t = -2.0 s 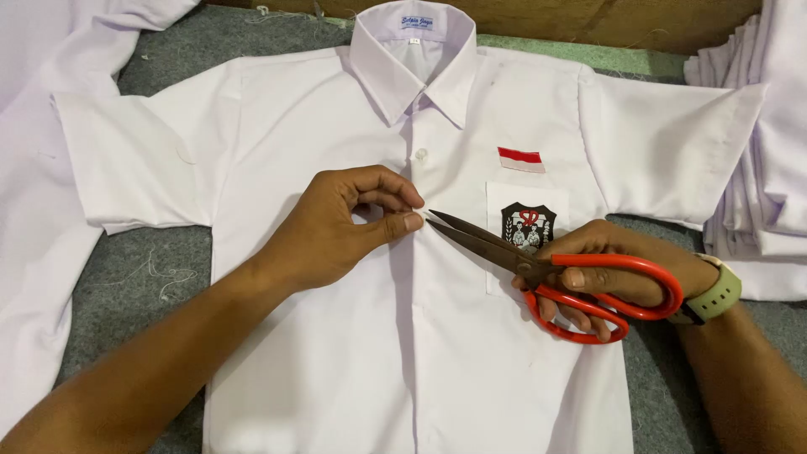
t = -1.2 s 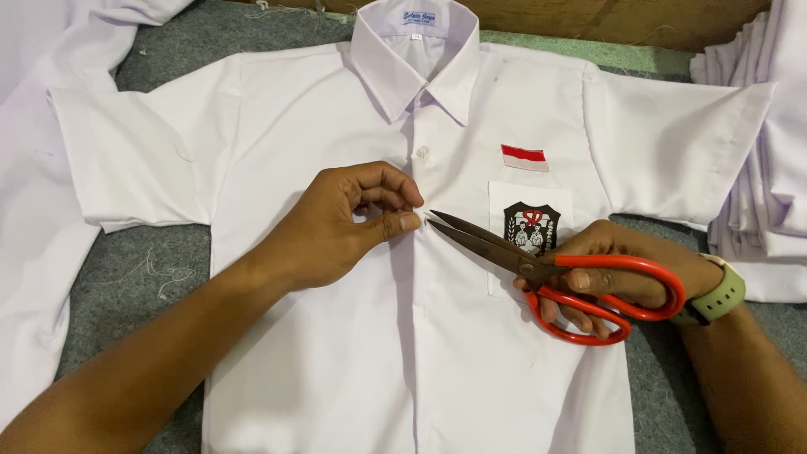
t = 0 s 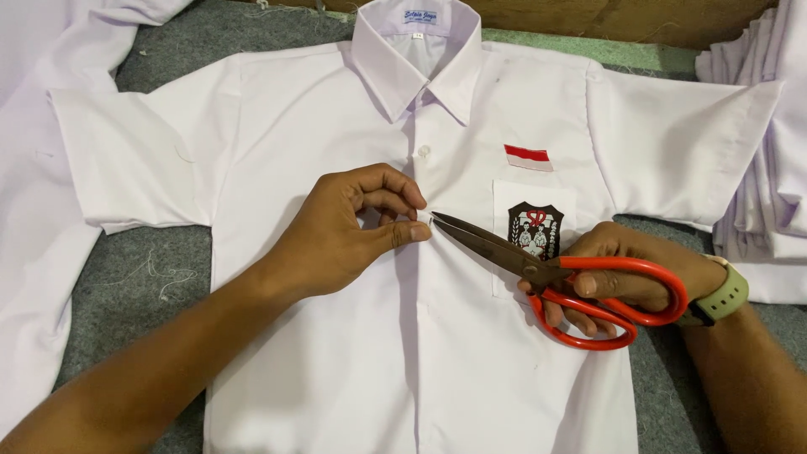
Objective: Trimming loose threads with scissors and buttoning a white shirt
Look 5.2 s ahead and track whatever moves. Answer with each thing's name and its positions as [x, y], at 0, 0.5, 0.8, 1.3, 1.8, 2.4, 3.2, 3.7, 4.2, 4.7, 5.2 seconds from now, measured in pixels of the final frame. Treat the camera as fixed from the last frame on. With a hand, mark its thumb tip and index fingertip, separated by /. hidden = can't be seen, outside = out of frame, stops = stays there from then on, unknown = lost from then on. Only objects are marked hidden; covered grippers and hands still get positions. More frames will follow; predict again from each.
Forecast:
red-handled scissors: [555, 275] [555, 275] [555, 276] [557, 274] [557, 277] [552, 275] [553, 276] [558, 274] [565, 270] [547, 256] [548, 249]
left hand: [429, 227]/[420, 210] [425, 220]/[413, 222] [423, 217]/[415, 212] [427, 231]/[413, 209] [428, 234]/[411, 206] [423, 237]/[403, 201] [426, 238]/[403, 201] [426, 235]/[419, 218] [427, 236]/[434, 228] [427, 230]/[430, 236] [425, 231]/[422, 222]
right hand: [572, 288]/[559, 329] [570, 289]/[553, 325] [568, 289]/[558, 329] [572, 281]/[543, 317] [567, 282]/[564, 332] [561, 284]/[562, 331] [562, 287]/[564, 333] [570, 279]/[529, 300] [571, 306]/[545, 260] [568, 291]/[555, 238] [579, 271]/[561, 233]

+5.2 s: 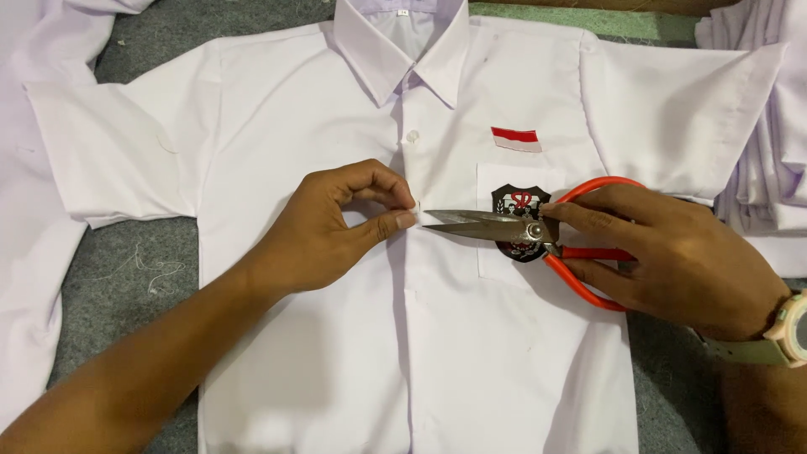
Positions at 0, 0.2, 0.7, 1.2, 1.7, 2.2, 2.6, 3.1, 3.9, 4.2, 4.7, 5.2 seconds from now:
red-handled scissors: [540, 232] [539, 231] [535, 232] [534, 234] [530, 234] [531, 231] [530, 229] [531, 223] stops
left hand: [411, 217]/[407, 209] [410, 216]/[402, 196] [411, 220]/[399, 190] [410, 220]/[400, 194] [407, 218]/[401, 209] [406, 219]/[406, 210] [406, 215]/[410, 207] [405, 207]/[401, 199] [400, 200]/[392, 186] stops
right hand: [572, 253]/[552, 215] [569, 257]/[548, 206] [562, 260]/[543, 209] [561, 259]/[540, 214] [553, 258]/[536, 214] [555, 254]/[534, 207] [555, 251]/[534, 203] [558, 244]/[538, 199] stops

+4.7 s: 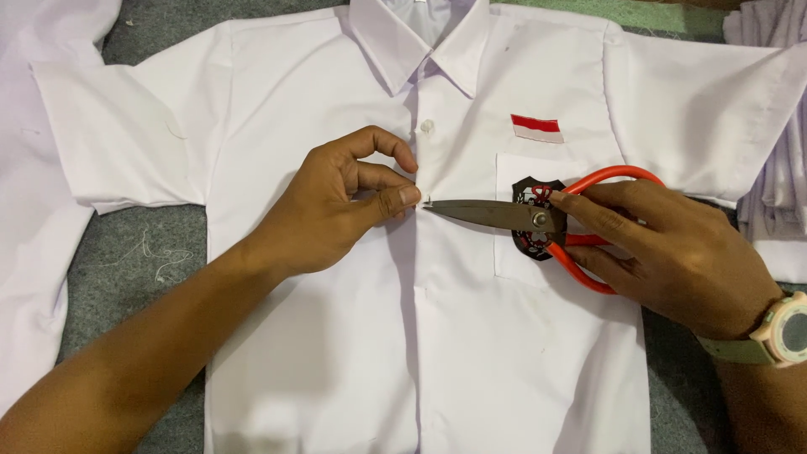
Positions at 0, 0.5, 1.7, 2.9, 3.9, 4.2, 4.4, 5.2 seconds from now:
red-handled scissors: [547, 219] [546, 219] [550, 218] [550, 186] stops
loose white threads: [151, 253] [151, 253] [151, 253] [151, 253] [151, 253] [151, 253] [171, 261] [137, 241]
left hand: [418, 193]/[408, 177] [415, 191]/[406, 173] [409, 193]/[423, 187] outside [149, 355]/[134, 285] [167, 277]/[177, 263] [161, 278]/[159, 275] [135, 274]/[138, 235]
right hand: [575, 243]/[565, 197] [574, 240]/[560, 197] [580, 240]/[566, 195] [579, 215]/[566, 169] [574, 213]/[564, 164] stops

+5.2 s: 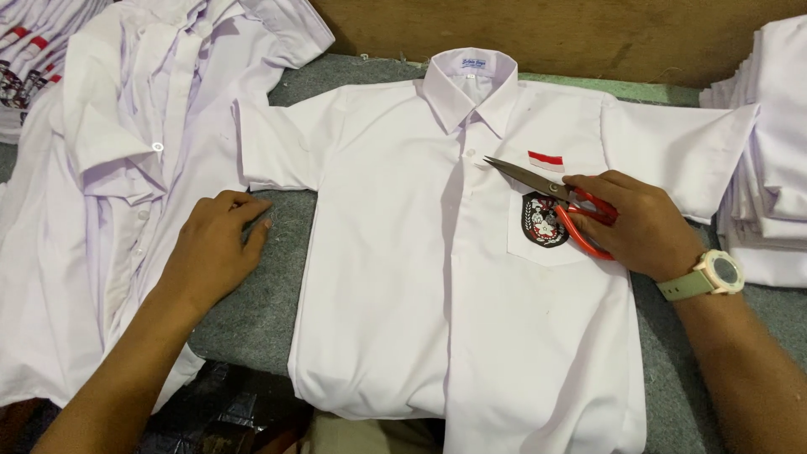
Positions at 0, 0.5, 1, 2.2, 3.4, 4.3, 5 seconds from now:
loose white threads: [267, 208] [264, 209] [276, 220] [286, 237] hidden hidden hidden
left hand: [266, 224]/[271, 202] [253, 211]/[261, 211] [275, 223]/[278, 213] [275, 248]/[281, 243] [288, 122]/[298, 120] [281, 113]/[287, 93] [288, 110]/[295, 113]

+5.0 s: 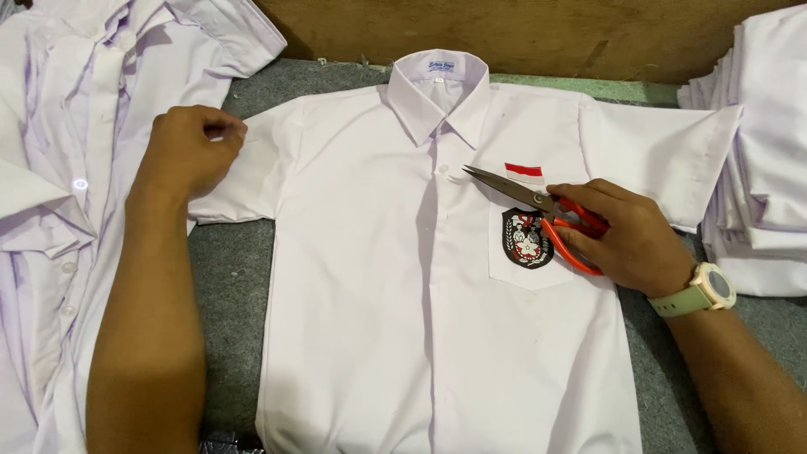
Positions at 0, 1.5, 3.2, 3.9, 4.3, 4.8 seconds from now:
red-handled scissors: [543, 202] [569, 168] [447, 91] [725, 291] [736, 320] [736, 320]
left hand: [238, 130]/[247, 132] [455, 317]/[474, 289] unknown
right hand: [558, 230]/[553, 186] [579, 195]/[576, 152] [453, 113]/[453, 76] [734, 325]/[726, 283] [639, 287]/[649, 251] [465, 220]/[455, 209]

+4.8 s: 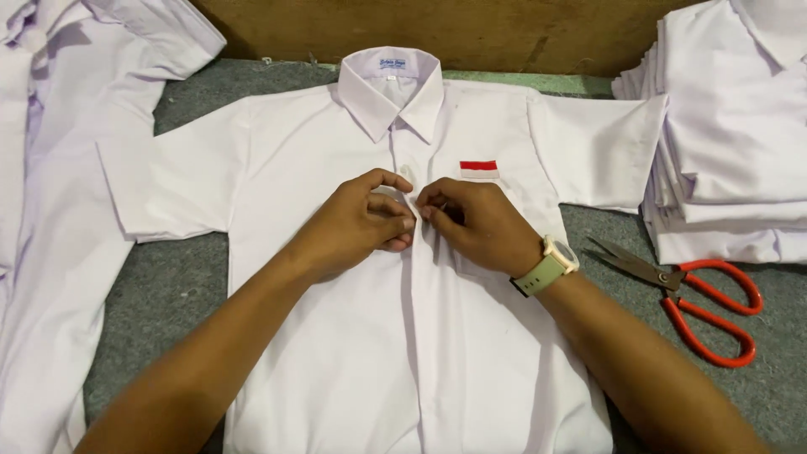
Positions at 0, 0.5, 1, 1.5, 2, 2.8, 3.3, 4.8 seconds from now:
left hand: [410, 221]/[411, 190] [410, 219]/[400, 187] [395, 219]/[400, 194] [385, 214]/[399, 181] [409, 239]/[412, 227] [406, 235]/[409, 219] [401, 234]/[400, 209] [403, 232]/[395, 204]
right hand: [431, 210]/[421, 201] [426, 225]/[417, 207] [426, 221]/[423, 212] [432, 220]/[436, 222] [433, 215]/[433, 221] [421, 225]/[422, 222] [427, 227]/[420, 221] [429, 224]/[422, 219]

